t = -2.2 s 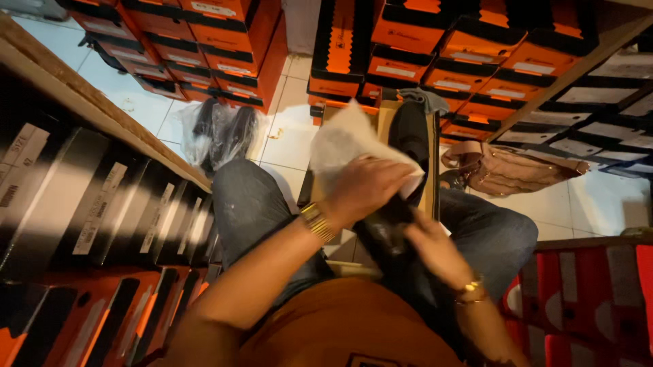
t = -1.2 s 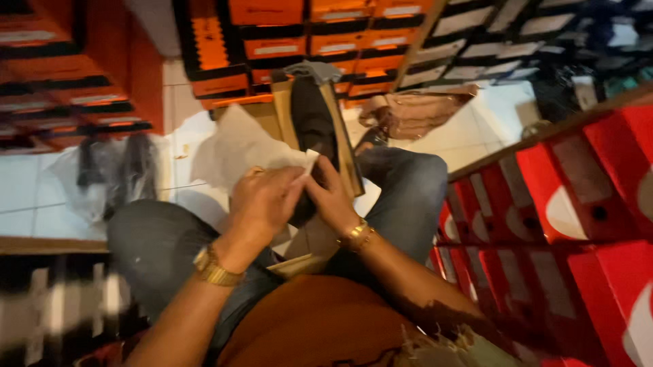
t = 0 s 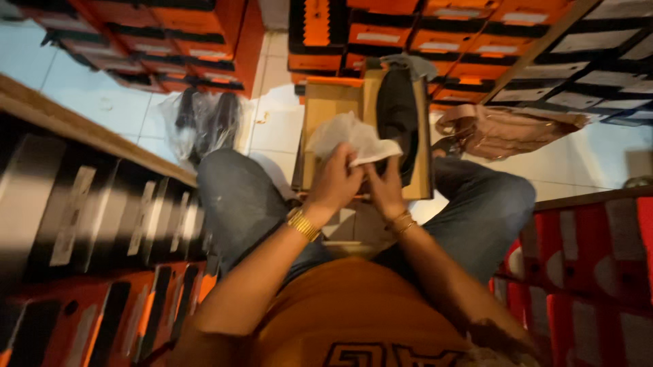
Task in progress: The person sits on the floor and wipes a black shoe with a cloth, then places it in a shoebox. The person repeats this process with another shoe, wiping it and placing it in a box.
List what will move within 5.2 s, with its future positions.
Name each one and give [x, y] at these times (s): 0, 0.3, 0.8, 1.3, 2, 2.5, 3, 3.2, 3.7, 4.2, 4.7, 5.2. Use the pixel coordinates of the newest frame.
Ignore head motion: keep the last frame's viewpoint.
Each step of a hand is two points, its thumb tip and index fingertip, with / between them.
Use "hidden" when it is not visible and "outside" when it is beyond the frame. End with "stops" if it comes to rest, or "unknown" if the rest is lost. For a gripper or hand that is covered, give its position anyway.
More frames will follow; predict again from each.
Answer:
black loafer shoe: [365, 163] [358, 168] [338, 150] [346, 130] [328, 158] [318, 135] [316, 137] [316, 130] [321, 132] hidden hidden hidden
white translucent shoe bag: [347, 138] [341, 143] [340, 127] [355, 101] [327, 150] [319, 131] [316, 136] [317, 130] [321, 128] [319, 108] [320, 124] [321, 129]
black loafer shoe: [397, 117] [397, 117] [397, 117] [397, 117] [397, 117] [397, 119] [346, 131] [347, 124] [349, 124] [348, 115] [350, 129] [350, 131]
left hand: [356, 172]/[353, 164] [351, 184]/[341, 142] [339, 182]/[323, 151] [348, 171]/[350, 144] [344, 167]/[310, 166] [319, 156]/[322, 159] [325, 166]/[321, 168] [330, 165]/[321, 167] [338, 189]/[316, 166] [329, 143]/[333, 119] [351, 199]/[343, 168] [356, 195]/[342, 208]
right hand: [365, 162]/[383, 153] [352, 164]/[376, 154] [370, 212]/[367, 199] [346, 157]/[338, 149] [320, 199]/[340, 178] [387, 175]/[403, 175] [346, 169]/[365, 162] [345, 171]/[370, 157] [352, 173]/[362, 157] [344, 168]/[344, 113] [344, 175]/[350, 122] [406, 149]/[417, 144]

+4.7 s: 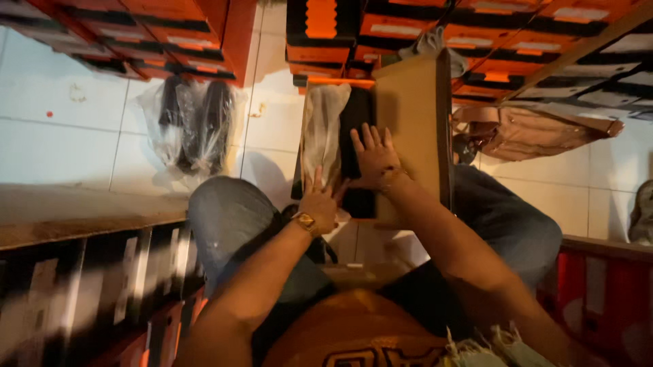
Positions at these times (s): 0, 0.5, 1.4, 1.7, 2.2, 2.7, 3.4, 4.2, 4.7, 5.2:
black and orange shoebox: [347, 151] [349, 152] [348, 152] [341, 150] [345, 149] [351, 148] outside outside stops
grey wiping cloth: [437, 47] [437, 47] [437, 47] [437, 47] [437, 47] [437, 47] [437, 47] [457, 68] [422, 137] [408, 156]
left hand: [357, 226]/[349, 187] [364, 225]/[348, 233] [344, 121]/[317, 136] [325, 120]/[307, 134] [327, 168]/[310, 180] [346, 200]/[318, 200] [264, 38]/[258, 48] [318, 68]/[297, 69] [423, 118]/[425, 111] [425, 168]/[419, 132]
right hand: [349, 196]/[357, 135] [422, 179]/[434, 168] [339, 251]/[332, 202] [337, 245]/[327, 204] [339, 228]/[327, 200] [369, 199]/[386, 168] [479, 105]/[513, 68] [484, 59]/[481, 58] [445, 103]/[439, 109] [437, 147]/[433, 150]

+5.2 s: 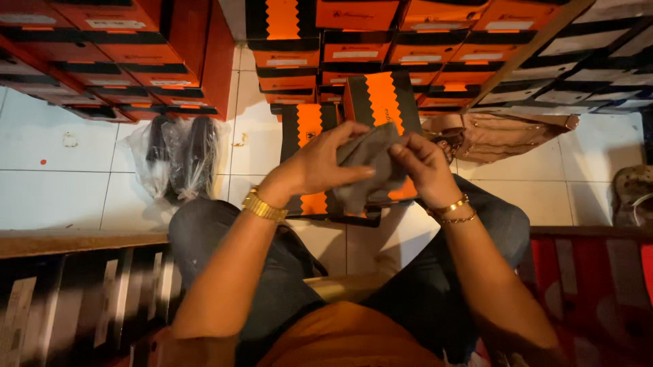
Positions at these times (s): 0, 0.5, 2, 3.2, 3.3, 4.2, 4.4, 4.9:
grey wiping cloth: [369, 165] [390, 169] [369, 209] [401, 185] [406, 192] [333, 189] [325, 224] [372, 262]
black and orange shoebox: [383, 120] [383, 120] [347, 160] [345, 176] stops
black loafer shoe: hidden hidden [329, 156] [330, 178] [335, 200] [325, 140] [303, 124] [310, 127]
left hand: [376, 171]/[371, 141] [406, 194]/[405, 183] [338, 192]/[329, 167] [283, 129]/[248, 116] [314, 148]/[288, 110] [297, 185]/[295, 183] [275, 171]/[269, 185] [293, 151]/[290, 150]
right hand: [394, 154]/[391, 157] [434, 161]/[395, 159] [347, 203]/[361, 194] [380, 189]/[369, 182] [382, 192]/[369, 181] [361, 205]/[340, 173] [376, 204]/[352, 188] [383, 252]/[352, 242]

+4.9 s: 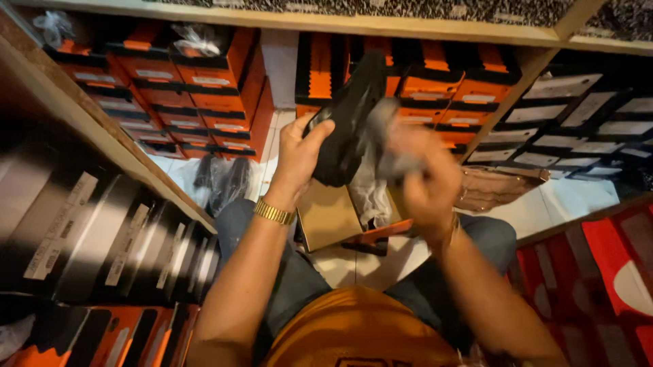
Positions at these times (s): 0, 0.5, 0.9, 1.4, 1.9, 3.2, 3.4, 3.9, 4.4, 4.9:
grey wiping cloth: [388, 143] [416, 103] [438, 95] [433, 152] [441, 136] [372, 135] [431, 132] [421, 170] [344, 165] [331, 172]
black loafer shoe: [349, 120] [378, 127] [368, 110] [342, 105] [347, 151] [296, 171] [314, 164] [347, 176] [306, 238] [279, 218]
left hand: [338, 134]/[336, 134] [396, 148]/[396, 133] [369, 111]/[371, 92] [280, 93]/[304, 76] [363, 195]/[380, 169] [347, 183]/[345, 163] [350, 184]/[331, 162] [331, 193]/[330, 182] [307, 197]/[318, 191] [317, 189]/[325, 197]
right hand: [393, 177]/[376, 154] [422, 135]/[429, 88] [449, 125]/[470, 83] [450, 153]/[450, 139] [448, 142]/[450, 127] [386, 162]/[371, 155] [439, 144]/[426, 129] [439, 179]/[425, 172] [382, 181]/[366, 185] [343, 210]/[331, 201]

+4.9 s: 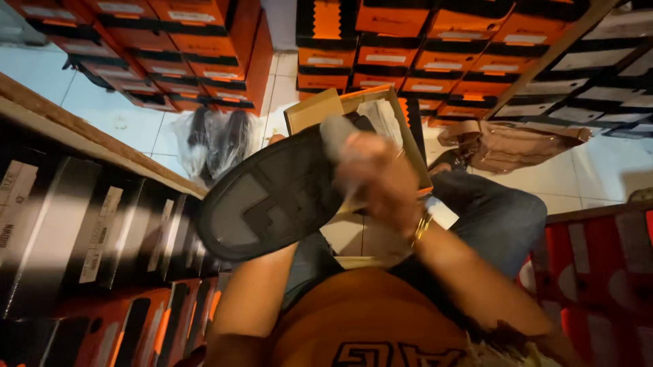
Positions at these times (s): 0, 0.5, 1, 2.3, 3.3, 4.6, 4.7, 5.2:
grey wiping cloth: [340, 141] [386, 188] [429, 185] [432, 233] [559, 262] [430, 66] [382, 132] [394, 145]
black loafer shoe: [278, 194] [284, 106] [347, 74] hidden [386, 163] stops
black loafer shoe: hidden [380, 135] [405, 147] [369, 122] [518, 158] [380, 102] [363, 85] [369, 93]
white translucent shoe bag: [382, 120] [380, 130] [401, 135] [362, 112] [386, 79] [414, 93] stops
left hand: [322, 156]/[332, 168] [271, 125]/[281, 114] [325, 101]/[335, 91] [278, 81]/[311, 69] [323, 71]/[300, 70] [363, 126]/[369, 112] [362, 113]/[363, 93] [381, 104]/[337, 53]
right hand: [354, 189]/[339, 178] [385, 180]/[396, 184] [422, 166]/[428, 168] [421, 215]/[436, 196] [541, 238]/[549, 224] [427, 117]/[414, 96] [389, 165]/[377, 151] [404, 177]/[388, 163]

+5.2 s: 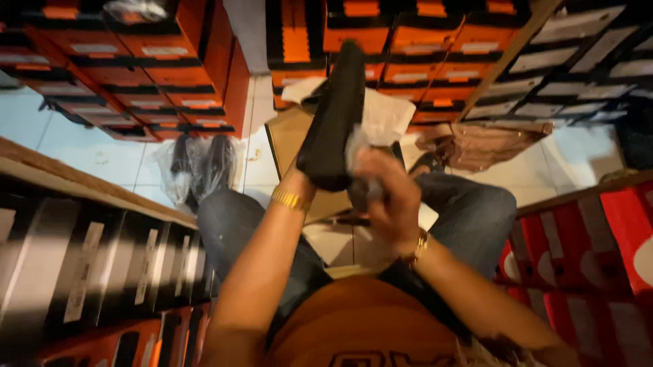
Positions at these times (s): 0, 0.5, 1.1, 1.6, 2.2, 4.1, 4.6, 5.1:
grey wiping cloth: [359, 163] [354, 160] [367, 162] [381, 175] [431, 149] [323, 207] [418, 111] [368, 129]
black loafer shoe: [335, 117] [315, 133] [311, 144] [290, 132] [337, 117] [341, 165] [330, 180] [318, 179]
left hand: [346, 126]/[301, 84] [351, 134]/[344, 117] [336, 131]/[329, 120] [314, 108]/[306, 102] [348, 163]/[343, 150] [339, 176]/[330, 189] [353, 166]/[361, 161] [339, 148]/[331, 126]
right hand: [373, 193]/[355, 181] [366, 182]/[347, 173] [379, 186]/[364, 176] [391, 187]/[377, 165] [429, 123]/[437, 111] [341, 262]/[329, 251] [422, 137]/[413, 118] [389, 151]/[384, 140]

